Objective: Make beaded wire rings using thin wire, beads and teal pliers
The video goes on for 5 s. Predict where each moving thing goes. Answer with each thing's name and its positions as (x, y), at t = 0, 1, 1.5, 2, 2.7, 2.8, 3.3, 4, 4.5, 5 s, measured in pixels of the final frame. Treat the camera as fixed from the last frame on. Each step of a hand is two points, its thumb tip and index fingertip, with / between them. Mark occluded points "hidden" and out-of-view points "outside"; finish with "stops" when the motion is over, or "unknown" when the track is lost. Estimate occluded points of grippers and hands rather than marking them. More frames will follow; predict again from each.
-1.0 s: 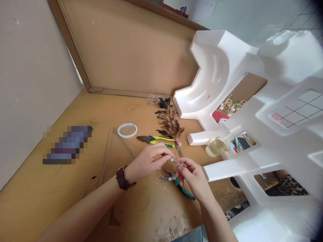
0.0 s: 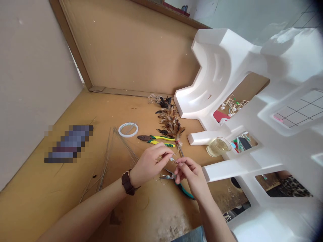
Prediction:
teal-handled pliers: (179, 183) (179, 183) (179, 183) (178, 181) (198, 173) (199, 172) (195, 170) (194, 170) (194, 171) (196, 171)
beaded wire ring: (170, 167) (167, 167) (166, 167) (164, 166) (161, 166) (161, 166) (161, 166) (161, 166) (160, 166) (158, 165)
left hand: (171, 154)/(173, 158) (171, 151)/(173, 155) (169, 150)/(176, 151) (165, 146)/(171, 145) (165, 148)/(171, 147) (166, 149)/(172, 148) (166, 149)/(173, 148) (165, 148)/(172, 147) (166, 149)/(172, 149) (163, 146)/(168, 146)
right hand: (179, 161)/(177, 164) (177, 162)/(174, 163) (177, 163)/(173, 162) (182, 196)/(178, 171) (206, 185)/(198, 180) (209, 185)/(200, 180) (203, 182)/(196, 180) (202, 181)/(196, 180) (203, 183)/(200, 182) (203, 183)/(194, 180)

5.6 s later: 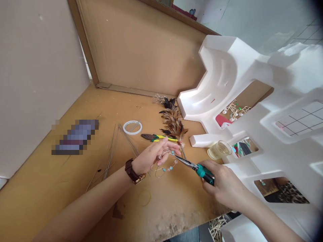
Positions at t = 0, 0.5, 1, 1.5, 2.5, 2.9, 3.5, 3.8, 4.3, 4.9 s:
teal-handled pliers: (200, 171) (195, 166) (198, 166) (200, 165) (197, 164) (197, 164) (197, 166) (197, 166) stops
beaded wire ring: (167, 161) (166, 163) (169, 160) (172, 158) (173, 159) (174, 160) (174, 160) (175, 161) (174, 160) (176, 162)
left hand: (167, 138)/(181, 147) (171, 143)/(183, 154) (177, 151)/(177, 150) (176, 150)/(175, 157) (177, 149)/(175, 158) (176, 149)/(175, 159) (177, 150)/(176, 156) (177, 150)/(176, 156) (176, 149)/(177, 154) (176, 150)/(175, 157)
right hand: (207, 180)/(200, 174) (203, 176)/(197, 167) (204, 173)/(201, 167) (204, 171)/(204, 165) (204, 170)/(203, 161) (204, 170)/(203, 163) (203, 173)/(204, 173) (203, 171)/(204, 170) (202, 171)/(202, 168) (202, 170)/(201, 166)

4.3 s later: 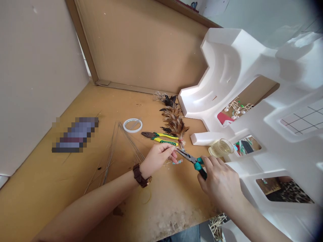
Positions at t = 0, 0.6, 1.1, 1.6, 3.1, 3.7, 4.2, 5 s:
teal-handled pliers: (197, 163) (197, 162) (197, 163) (196, 168) (176, 179) stops
beaded wire ring: (175, 158) (176, 160) (176, 159) (170, 151) (165, 155) (166, 147) (168, 148) (162, 155)
left hand: (177, 147)/(177, 152) (176, 148)/(176, 155) (177, 148)/(175, 156) (171, 142)/(172, 146) (167, 141)/(165, 142) (164, 135)/(163, 135) (163, 138)/(163, 136) (152, 151)/(154, 151)
right hand: (203, 170)/(203, 167) (203, 169)/(203, 165) (203, 167)/(203, 164) (201, 176)/(197, 168) (173, 144)/(168, 144) (175, 145)/(172, 146) (176, 143)/(170, 145) (168, 146)/(163, 150)

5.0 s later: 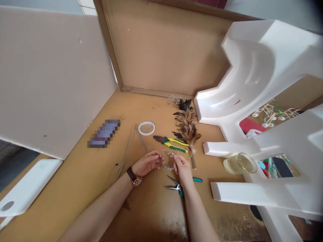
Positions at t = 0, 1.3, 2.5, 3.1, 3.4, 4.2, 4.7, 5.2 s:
beaded wire ring: (168, 162) (170, 165) (169, 167) (170, 168) (170, 167) (170, 166) stops
left hand: (159, 157)/(160, 157) (136, 171)/(142, 171) (176, 159)/(175, 163) (185, 149)/(181, 151) (186, 149)/(183, 152) (184, 155)/(184, 157) (184, 152)/(184, 154) (181, 147)/(178, 150)
right hand: (175, 154)/(170, 157) (175, 161)/(172, 165) (183, 158)/(181, 162) (186, 152)/(189, 153) (186, 154)/(189, 155) (183, 159)/(181, 142) (182, 157)/(183, 138) (184, 208)/(182, 178)

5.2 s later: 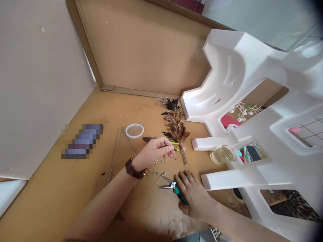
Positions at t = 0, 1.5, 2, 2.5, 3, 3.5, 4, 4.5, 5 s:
teal-handled pliers: (177, 187) (202, 160) (202, 160) (207, 163) (213, 165) (216, 158) (203, 160) (202, 161) (201, 164)
beaded wire ring: (164, 165) (153, 175) stops
left hand: (175, 147)/(172, 150) (174, 149)/(172, 152) (175, 150)/(172, 153) (180, 153)/(176, 156) (177, 156)/(173, 158) (175, 149)/(170, 154) (177, 150)/(173, 156) (177, 151)/(173, 157) (179, 154)/(175, 160)
right hand: (180, 204)/(176, 176) (205, 159)/(202, 152) (206, 159)/(202, 152) (218, 169)/(213, 168) (228, 171)/(217, 167) (222, 159)/(216, 149) (210, 160)/(202, 150) (210, 159)/(201, 151) (210, 168)/(203, 163)

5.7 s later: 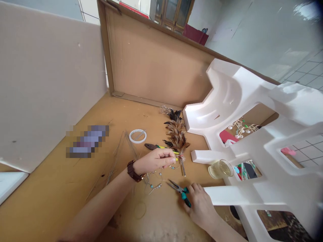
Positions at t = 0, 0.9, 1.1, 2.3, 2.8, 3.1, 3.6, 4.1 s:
beaded wire ring: (153, 179) hidden hidden (162, 175) (154, 182) (167, 171) (168, 171) (168, 175)
left hand: (175, 160)/(172, 164) (179, 172)/(176, 177) (180, 175)/(174, 179) (170, 159)/(168, 162) (157, 171)/(158, 171) (171, 166)/(169, 169) (177, 158)/(174, 162) (179, 160)/(174, 165)
right hand: (187, 200)/(188, 197) (185, 172)/(183, 177) (183, 177)/(183, 177) (161, 190)/(160, 191) (172, 179)/(173, 180) (178, 170)/(179, 172) (184, 167)/(182, 169) (179, 168)/(175, 169)

